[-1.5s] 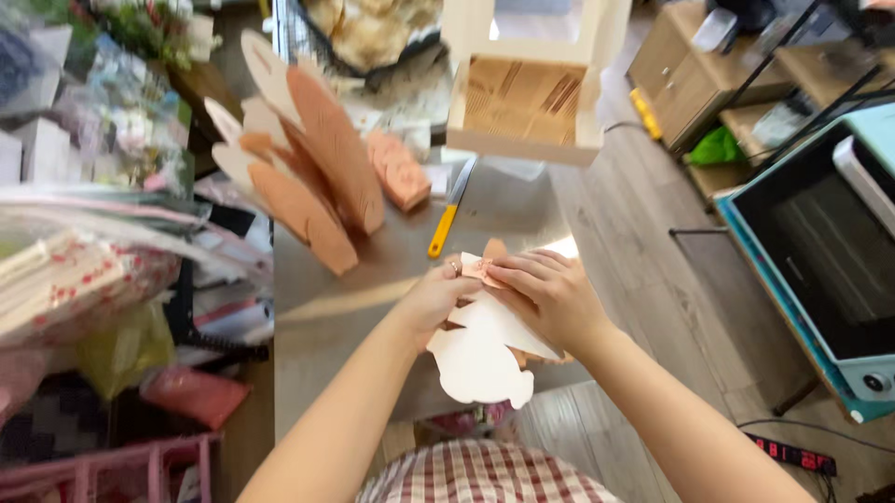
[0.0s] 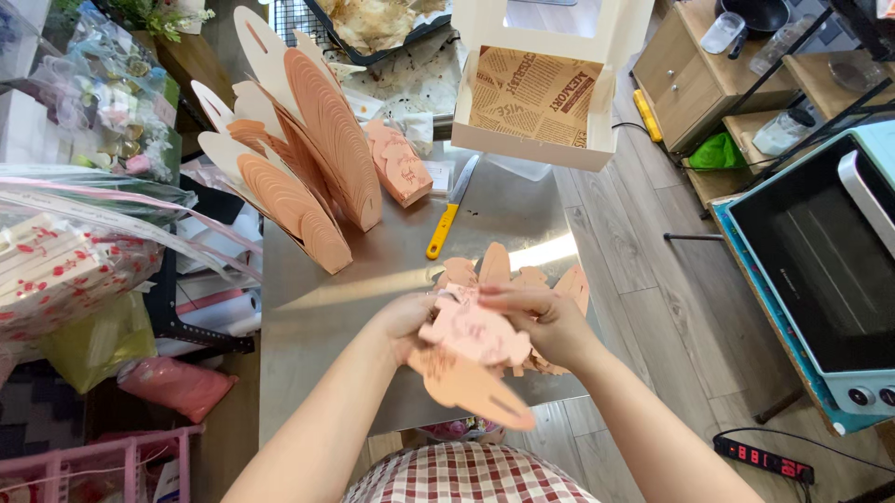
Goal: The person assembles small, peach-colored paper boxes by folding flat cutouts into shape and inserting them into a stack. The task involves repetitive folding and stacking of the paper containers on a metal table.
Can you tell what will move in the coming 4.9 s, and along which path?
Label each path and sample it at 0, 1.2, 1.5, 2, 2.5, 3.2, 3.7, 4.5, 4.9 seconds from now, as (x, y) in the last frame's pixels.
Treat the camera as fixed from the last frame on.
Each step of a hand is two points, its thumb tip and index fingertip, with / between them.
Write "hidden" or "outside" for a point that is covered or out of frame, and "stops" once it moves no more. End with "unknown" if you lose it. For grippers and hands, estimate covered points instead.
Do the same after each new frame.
peach paper box cutout: (471, 342) (469, 305) (459, 308) (528, 293) (477, 334) (487, 354) (488, 323) (486, 288) (488, 290)
left hand: (454, 290)/(471, 294) (458, 281)/(460, 274) (419, 278)/(444, 300) (452, 293)/(420, 275) (412, 258)/(477, 264) (471, 313)/(484, 316) (490, 293)/(503, 289) (481, 285)/(510, 284) (481, 308)/(510, 294)
right hand: (503, 313)/(486, 303) (464, 275)/(465, 257) (457, 312)/(473, 262) (540, 234)/(541, 220) (513, 318)/(498, 308) (505, 295)/(496, 276) (515, 300)/(526, 285) (511, 312)/(515, 287) (534, 300)/(529, 299)

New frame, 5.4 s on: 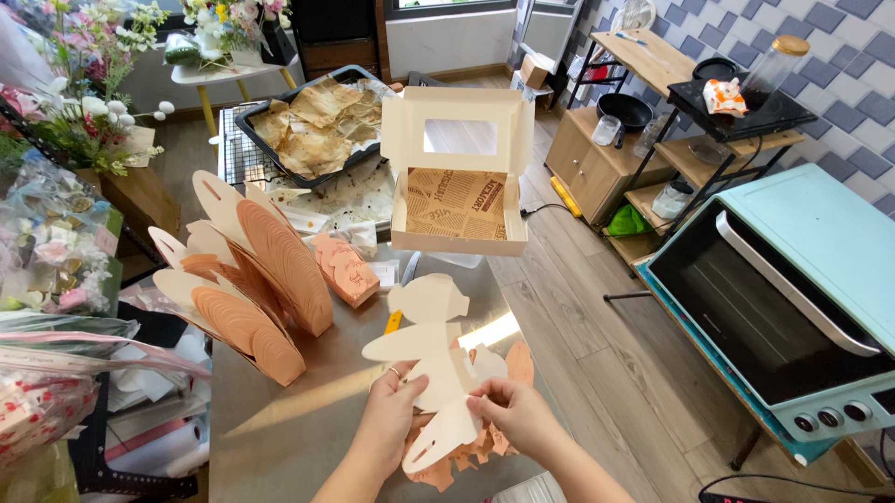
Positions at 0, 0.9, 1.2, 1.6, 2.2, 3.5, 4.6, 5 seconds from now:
peach paper box cutout: (434, 366) (410, 367) (403, 383) (437, 406) (414, 409) (423, 414) (413, 436) (408, 425)
left hand: (423, 376)/(425, 360) (445, 392)/(457, 388) (479, 402)/(460, 382) (404, 446)/(410, 389) (391, 387)/(404, 382) (406, 392)/(415, 384) (404, 402)/(403, 392) (387, 390)/(391, 402)
right hand: (472, 402)/(471, 409) (459, 390)/(469, 395) (472, 377)/(459, 387) (477, 377)/(470, 381) (450, 374)/(447, 356) (438, 407)/(433, 377) (427, 419)/(451, 408) (423, 388)/(418, 390)

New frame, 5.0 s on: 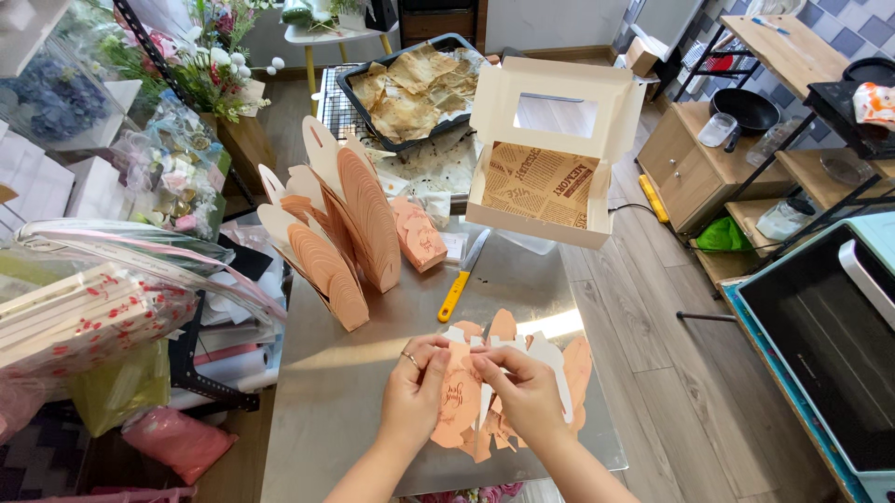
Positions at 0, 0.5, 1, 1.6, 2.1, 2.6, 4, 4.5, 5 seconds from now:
peach paper box cutout: (459, 391) (448, 390) (412, 373) (426, 325) (402, 341) (292, 200) (323, 257) (314, 276) (320, 278)
stack of nested peach paper boxes: (327, 275) (327, 275) (327, 275) (327, 275) (314, 249) (314, 264) (338, 302) (332, 309) (331, 309)
left hand: (445, 354)/(446, 366) (460, 385)/(443, 368) (385, 345)/(382, 342) (329, 274)/(257, 230) (334, 252)/(295, 218) (350, 279)/(270, 248) (381, 307)/(301, 272) stops
right hand: (479, 360)/(473, 360) (458, 369)/(450, 359) (412, 390)/(419, 334) (425, 323)/(427, 297) (399, 341)/(403, 319) (297, 216)/(294, 180) (344, 255)/(346, 256) (331, 277)/(336, 273) (344, 291)/(351, 288)

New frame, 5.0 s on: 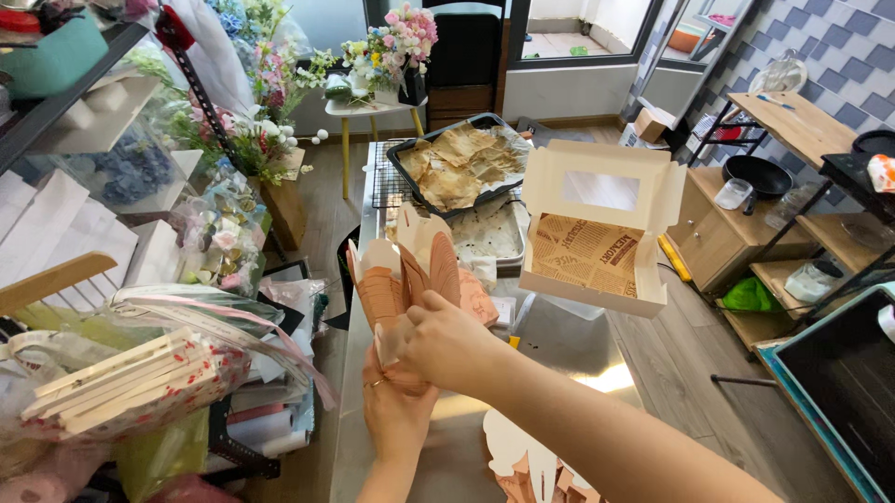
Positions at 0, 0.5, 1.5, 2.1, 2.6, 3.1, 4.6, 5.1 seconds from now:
peach paper box cutout: (397, 347) (399, 351) (410, 328) stops
peach paper box cutout: (520, 450) (520, 450) (548, 447) (507, 449) (488, 423) (487, 424) (504, 436) (486, 419)
stack of nested peach paper boxes: (406, 377) (411, 380) (418, 360) stops
left hand: (446, 377)/(376, 344) (434, 387)/(384, 346) (487, 424)/(476, 420) (486, 429)/(494, 419) (480, 422)/(485, 410) (475, 416)/(483, 407) (479, 418)/(488, 402) (438, 408)/(444, 390)
right hand: (424, 360)/(431, 358) (424, 375)/(428, 355) (520, 426)/(516, 394) (525, 438)/(536, 391) (515, 426)/(523, 405) (525, 440)/(531, 432) (502, 410)/(499, 386) (545, 394)/(553, 356)

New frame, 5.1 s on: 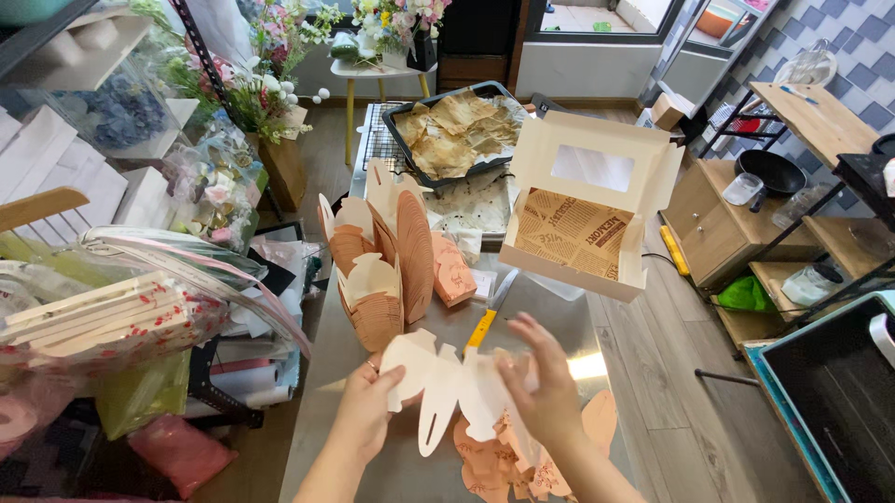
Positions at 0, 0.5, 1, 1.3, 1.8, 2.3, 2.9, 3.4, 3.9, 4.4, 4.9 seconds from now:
peach paper box cutout: (447, 384) (452, 383) (454, 382) (463, 396) (491, 411) (483, 413) (482, 413) (465, 405) stops
left hand: (402, 369)/(411, 352) (387, 373)/(393, 357) (400, 393)/(404, 372) (392, 386)/(421, 359) (444, 419)/(448, 405) (464, 396)/(465, 395) (448, 394)/(459, 390) (443, 384)/(450, 380) (446, 390)/(449, 385) (448, 391)/(450, 389) (443, 382)/(449, 374)
right hand: (506, 365)/(518, 329) (526, 381)/(523, 374) (530, 370)/(529, 351) (526, 384)/(519, 364) (526, 397)/(510, 378) (523, 399)/(508, 383) (539, 396)/(521, 384) (512, 400)/(500, 384) (513, 404)/(498, 384) (514, 407)/(499, 391) (514, 407)/(495, 370)

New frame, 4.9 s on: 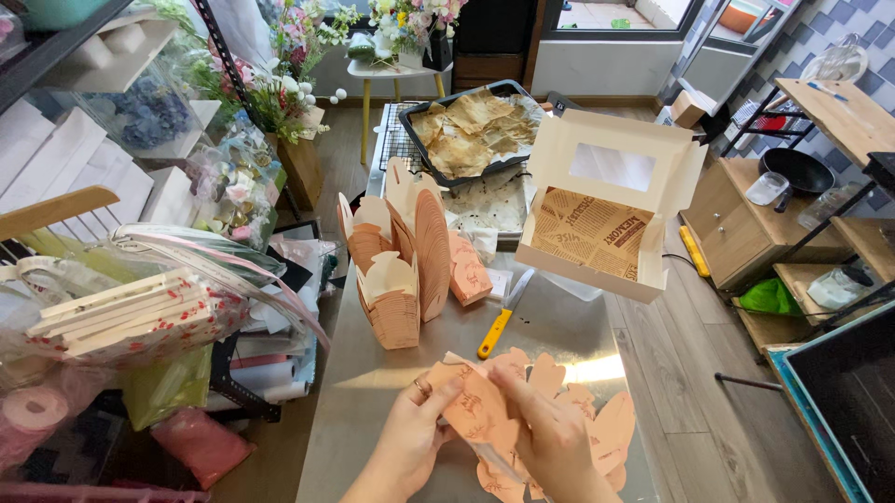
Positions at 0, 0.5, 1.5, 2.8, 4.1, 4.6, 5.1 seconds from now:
peach paper box cutout: (473, 405) (461, 444) (460, 424) (445, 409) (432, 356) stops
flat peach paper cutout: hidden hidden hidden (545, 403) (532, 395) (497, 418) (498, 470)
left hand: (453, 380)/(459, 373) (475, 422)/(444, 405) (467, 402)/(446, 390) (464, 423)/(434, 383) (432, 382)/(417, 337) (442, 414)/(440, 393) (447, 468)/(451, 400)
right hand: (525, 406)/(506, 369) (475, 420)/(501, 411) (483, 396)/(475, 388) (452, 436)/(469, 401) (546, 412)/(561, 350) (487, 458)/(489, 371) (474, 502)/(528, 382)

